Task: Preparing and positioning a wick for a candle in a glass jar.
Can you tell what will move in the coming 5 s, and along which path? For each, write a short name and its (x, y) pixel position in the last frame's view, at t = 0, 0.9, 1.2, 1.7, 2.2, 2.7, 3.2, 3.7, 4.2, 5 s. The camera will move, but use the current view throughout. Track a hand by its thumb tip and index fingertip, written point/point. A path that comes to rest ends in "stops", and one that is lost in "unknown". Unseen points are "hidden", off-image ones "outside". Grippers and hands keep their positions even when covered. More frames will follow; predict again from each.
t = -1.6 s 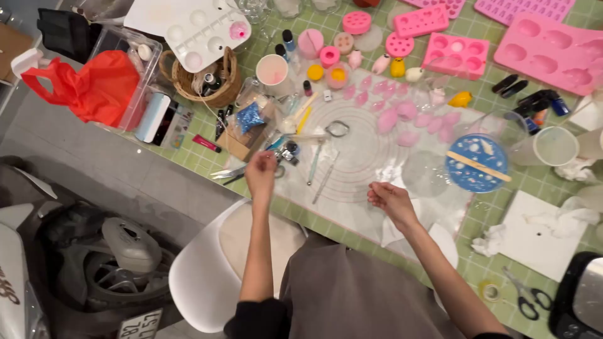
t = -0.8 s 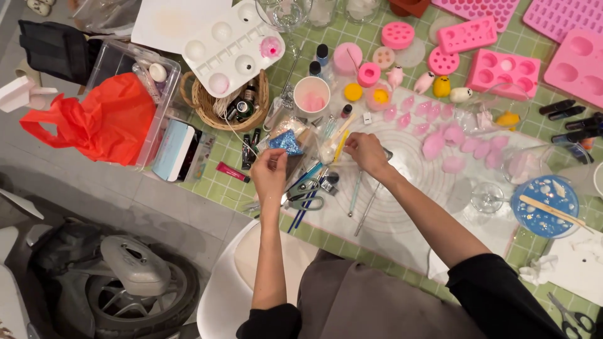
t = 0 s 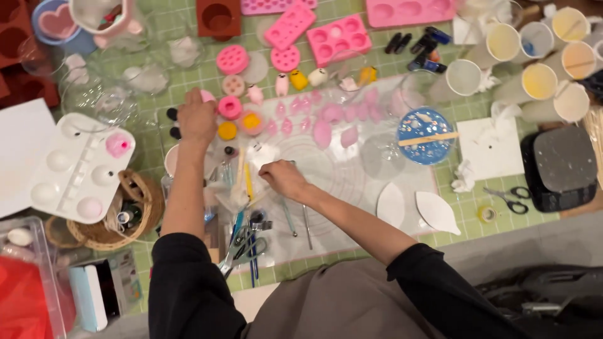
small clear zip bag of white decorations: hidden hidden hidden hidden hidden hidden hidden (381, 196) (409, 197) (407, 200)
left hand: (210, 119)/(215, 108) (217, 146)/(217, 144) (232, 147)/(234, 147) (351, 208)/(353, 206) (366, 200)/(364, 200) (370, 195)/(366, 197) (368, 197)/(371, 191) (355, 192)/(362, 185) (387, 195)/(387, 193) (386, 198)/(389, 194)
right hand: (264, 176)/(262, 174) (322, 198)/(317, 195) (320, 196)/(313, 193) (360, 220)/(358, 206) (371, 210)/(367, 201) (377, 196)/(374, 194) (374, 191)/(370, 186) (401, 184)/(402, 170) (419, 190)/(410, 190) (397, 190)/(394, 192)

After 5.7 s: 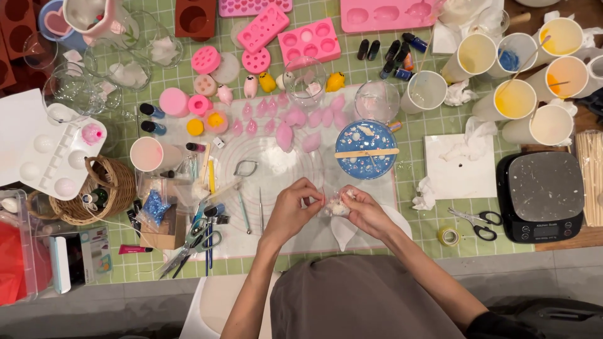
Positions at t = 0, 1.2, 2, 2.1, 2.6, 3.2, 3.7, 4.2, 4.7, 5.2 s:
small clear zip bag of white decorations: (336, 206) (311, 212) (296, 212) stops
tiny white seashell: hidden hidden (346, 206) (348, 207) (353, 207) (380, 183) (369, 145) (359, 147) (358, 147) (363, 137)
left hand: (322, 204)/(322, 202) (286, 186)/(286, 184) (342, 202)/(344, 201) (344, 202)/(345, 201) (350, 213)/(348, 209) (338, 193)/(341, 191) (320, 203)/(323, 201) (318, 201)/(321, 199) stops
right hand: (346, 194)/(339, 194) (334, 214)/(332, 202) (356, 202)/(350, 197) (358, 201)/(352, 197) (360, 197)/(351, 201) (386, 179)/(380, 177) (373, 147)/(370, 143) (369, 154)/(367, 151) (369, 156)/(368, 153) (367, 152)/(371, 137)

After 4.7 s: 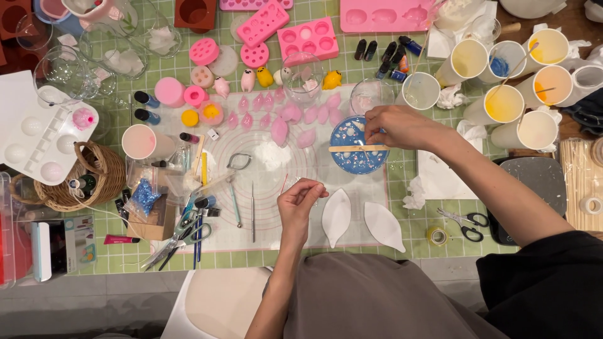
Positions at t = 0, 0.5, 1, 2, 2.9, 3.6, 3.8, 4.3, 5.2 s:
left hand: (319, 188)/(321, 186) (317, 187)/(319, 186) (315, 184)/(317, 183) (351, 188)/(357, 182) (347, 170)/(347, 165) (350, 138)/(349, 136) (352, 139)/(351, 137) (352, 137)/(352, 134) (295, 136)/(294, 127)
right hand: (372, 145)/(371, 142) (371, 140)/(376, 126) (378, 121)/(380, 115) (365, 185)/(353, 181) (359, 183)/(353, 178) (409, 193)/(400, 190) (411, 192)/(402, 189) (415, 190)/(405, 187) (386, 199)/(378, 193)

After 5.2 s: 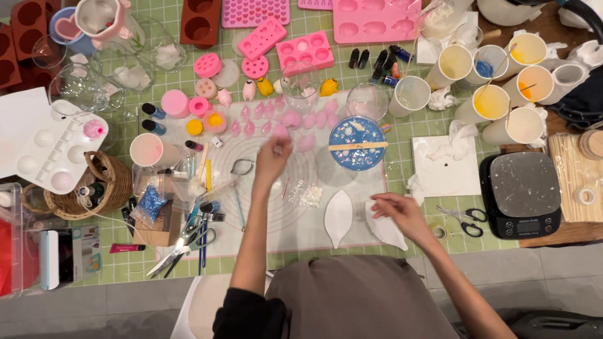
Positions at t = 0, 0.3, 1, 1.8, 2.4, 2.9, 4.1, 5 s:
small clear zip bag of white decorations: (304, 193) (303, 196) (301, 210) (312, 225) (317, 222) (324, 225) (363, 192) (331, 229)
left hand: (291, 148)/(290, 140) (289, 182)/(286, 175) (301, 193)/(292, 185) (302, 197)/(302, 196) (310, 198)/(316, 195) (312, 216)/(317, 212) (356, 208)/(355, 203) (319, 205)/(321, 205)
right hand: (381, 203)/(373, 199) (317, 209)/(317, 192) (320, 205)/(324, 189) (341, 203)/(339, 200) (338, 204)/(333, 204) (336, 211)/(330, 210) (363, 198)/(362, 197) (342, 195)/(341, 195)

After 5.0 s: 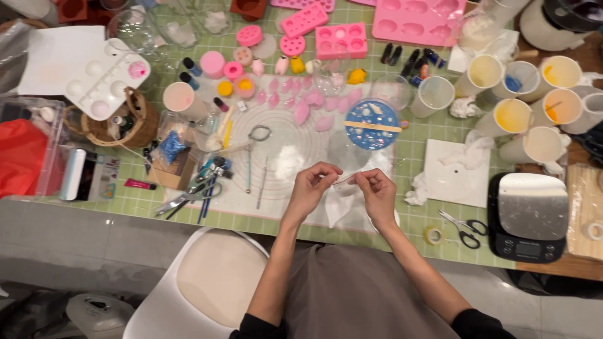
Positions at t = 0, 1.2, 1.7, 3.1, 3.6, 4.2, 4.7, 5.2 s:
small clear zip bag of white decorations: (343, 191) (248, 167) (235, 169) (210, 139) stops
left hand: (335, 176)/(337, 177) (237, 167)/(238, 167) (226, 157)/(227, 156) (313, 160)/(317, 160) (356, 172)/(357, 171) (359, 177)/(357, 176) (364, 139)/(360, 138) (365, 138)/(363, 138)
right hand: (359, 176)/(357, 177) (248, 155)/(249, 158) (232, 146)/(232, 145) (323, 170)/(322, 160) (364, 177)/(361, 170) (369, 179)/(362, 176) (385, 175)/(378, 173) (389, 177)/(383, 175)

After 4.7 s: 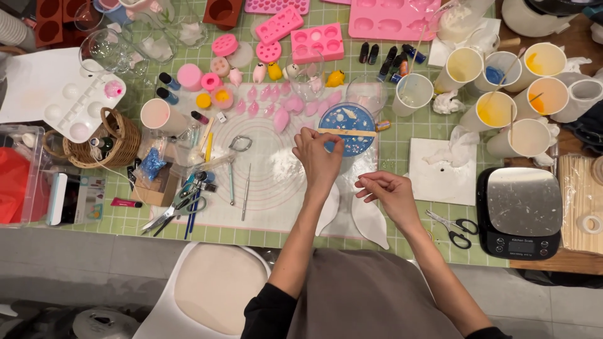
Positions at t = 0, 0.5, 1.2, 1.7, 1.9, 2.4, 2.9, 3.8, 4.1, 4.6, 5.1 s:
left hand: (344, 145)/(339, 144) (345, 143)/(342, 143) (347, 142)/(343, 140) (347, 151)/(350, 142) (346, 150)/(348, 140) (340, 151)/(344, 143) (354, 179)/(360, 178) (352, 181)/(350, 178) (351, 170)/(347, 169) (348, 165)/(345, 161) (348, 158)/(345, 155)
right hand: (366, 180)/(360, 178) (372, 182)/(366, 179) (374, 183)/(368, 181) (374, 185)/(368, 181) (374, 184)/(368, 182) (376, 183)/(370, 179) (363, 181)/(358, 175) (360, 179)/(356, 177) (359, 169)/(355, 168) (358, 165)/(354, 165) (364, 164)/(358, 159)

